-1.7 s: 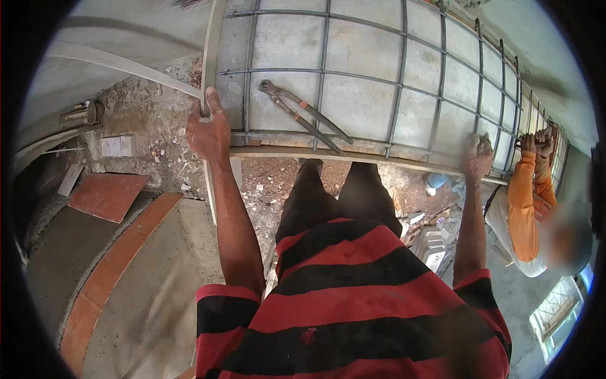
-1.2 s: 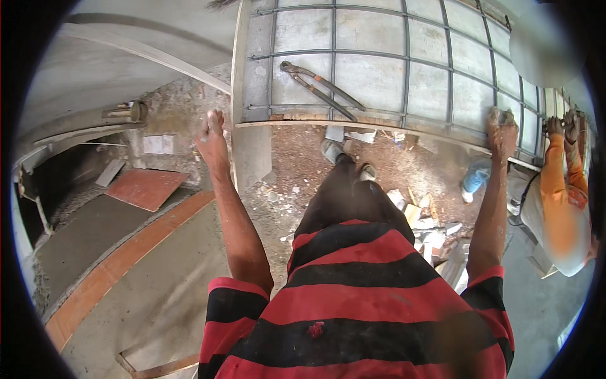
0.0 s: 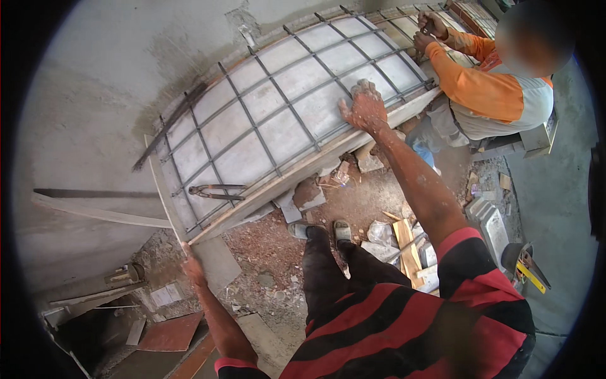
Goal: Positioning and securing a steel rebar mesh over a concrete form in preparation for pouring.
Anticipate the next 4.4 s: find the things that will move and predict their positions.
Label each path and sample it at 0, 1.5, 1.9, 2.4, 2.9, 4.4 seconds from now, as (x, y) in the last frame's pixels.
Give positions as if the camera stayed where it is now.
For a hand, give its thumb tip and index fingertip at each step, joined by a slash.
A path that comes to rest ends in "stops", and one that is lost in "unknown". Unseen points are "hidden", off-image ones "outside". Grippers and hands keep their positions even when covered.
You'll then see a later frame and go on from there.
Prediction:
left hand: (185, 241)/(188, 253) (178, 216)/(173, 232) (176, 222)/(171, 235) (176, 233)/(169, 242) (173, 234)/(173, 243) (180, 230)/(177, 238)
right hand: (345, 99)/(357, 87) (349, 102)/(359, 93) (346, 102)/(356, 94) (364, 44)/(358, 39) (404, 74)/(399, 72) (297, 123)/(292, 118)

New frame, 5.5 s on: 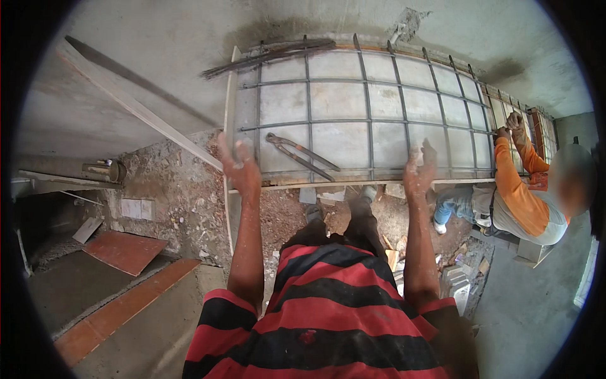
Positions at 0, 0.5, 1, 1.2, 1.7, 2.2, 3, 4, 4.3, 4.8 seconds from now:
steel rebar mesh: (367, 102) (363, 107) (354, 104) (360, 107) (354, 104) (351, 105) (377, 105) stops
left hand: (238, 141)/(222, 135) (250, 94)/(254, 90) (251, 152)/(257, 153) (253, 150)/(255, 149) (255, 151)/(258, 151) (263, 153)/(257, 157) (246, 154)/(240, 157) (259, 151)/(248, 149) (264, 145)/(253, 143) (262, 141)/(253, 142)
right hand: (414, 147)/(425, 139) (399, 142)/(411, 141) (393, 148)/(407, 142) (391, 149)/(405, 142) (386, 150)/(399, 143) (387, 154)/(392, 148) (428, 157)/(436, 153) (421, 164)/(426, 160) stops

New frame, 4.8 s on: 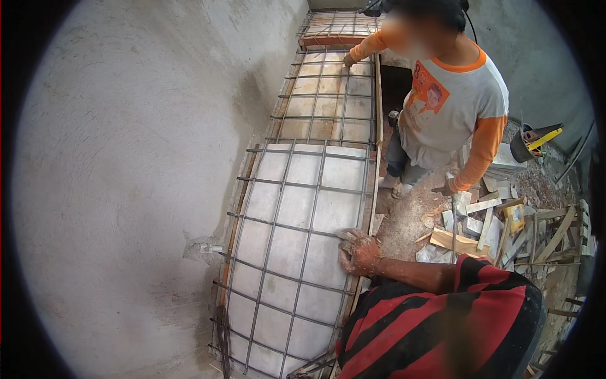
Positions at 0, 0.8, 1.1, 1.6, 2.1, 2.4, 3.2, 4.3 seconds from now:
steel rebar mesh: (287, 254) (283, 273) (283, 272) (286, 271) (284, 270) (288, 276) (292, 274) (286, 276)
left hand: (292, 369)/(291, 369) (296, 378)/outside (297, 378)/outside (296, 378)/outside (295, 378)/outside (295, 377)/outside outside outside
right hand: (344, 257)/(343, 247) (344, 250)/(344, 245) (346, 248)/(343, 244) (346, 247)/(343, 243) (343, 248)/(342, 241) (340, 246)/(340, 239) (326, 211)/(326, 211) (271, 175)/(266, 175)

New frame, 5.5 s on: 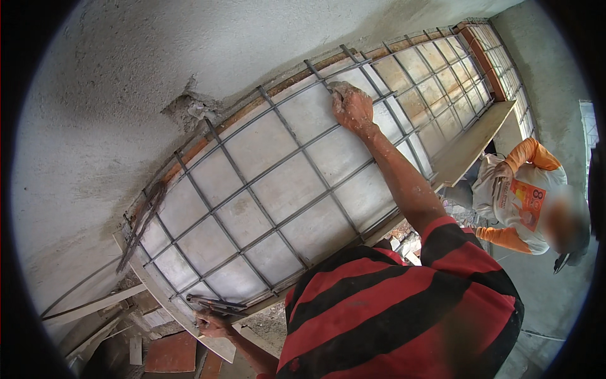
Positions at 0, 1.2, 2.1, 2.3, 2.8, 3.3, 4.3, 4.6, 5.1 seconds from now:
steel rebar mesh: (268, 196) (265, 198) (268, 198) (259, 199) (254, 195) (245, 187) (262, 195) (266, 192) (255, 198)
left hand: (195, 312)/(207, 311) (195, 313)/(206, 312) (198, 310)/(201, 308) (196, 311)/(197, 310) (197, 295)/(193, 301) (197, 301)/(194, 306) (199, 307)/(208, 306) (198, 307)/(205, 308) (196, 306)/(203, 306)
right hand: (336, 97)/(333, 88) (335, 92)/(345, 82) (328, 96)/(329, 88) (329, 98)/(329, 89) (325, 97)/(326, 86) (326, 94)/(326, 83) (338, 92)/(335, 79) (361, 143)/(365, 127) (367, 155)/(373, 140)

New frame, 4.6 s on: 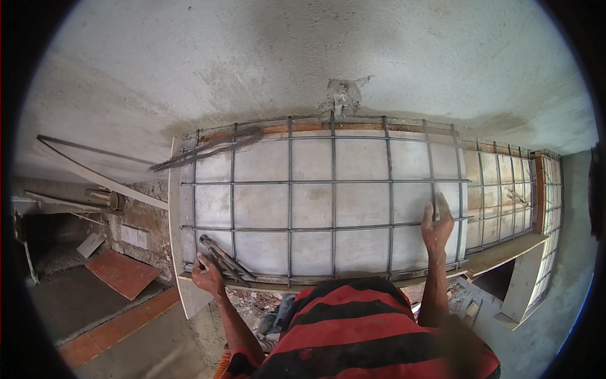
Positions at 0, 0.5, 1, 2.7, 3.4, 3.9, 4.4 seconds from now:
steel rebar mesh: (317, 204) (315, 199) (319, 196) (321, 186) (323, 180) (336, 194) (322, 207)
right hand: (430, 204)/(438, 193) (427, 217)/(437, 208) (427, 214)/(437, 206) (430, 199)/(434, 194) (428, 200)/(432, 196) (429, 208)/(435, 203) (406, 160)/(416, 138)

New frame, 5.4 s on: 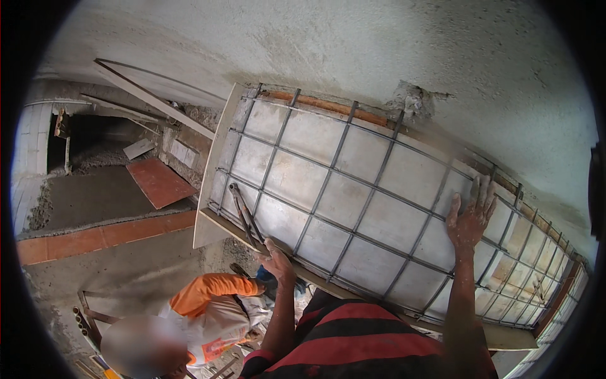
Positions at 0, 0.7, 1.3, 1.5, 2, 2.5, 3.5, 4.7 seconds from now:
left hand: (267, 240)/(261, 242) (269, 237)/(256, 246) (273, 233)/(259, 247) (272, 233)/(260, 247) (271, 234)/(263, 233) (272, 232)/(262, 243) stops

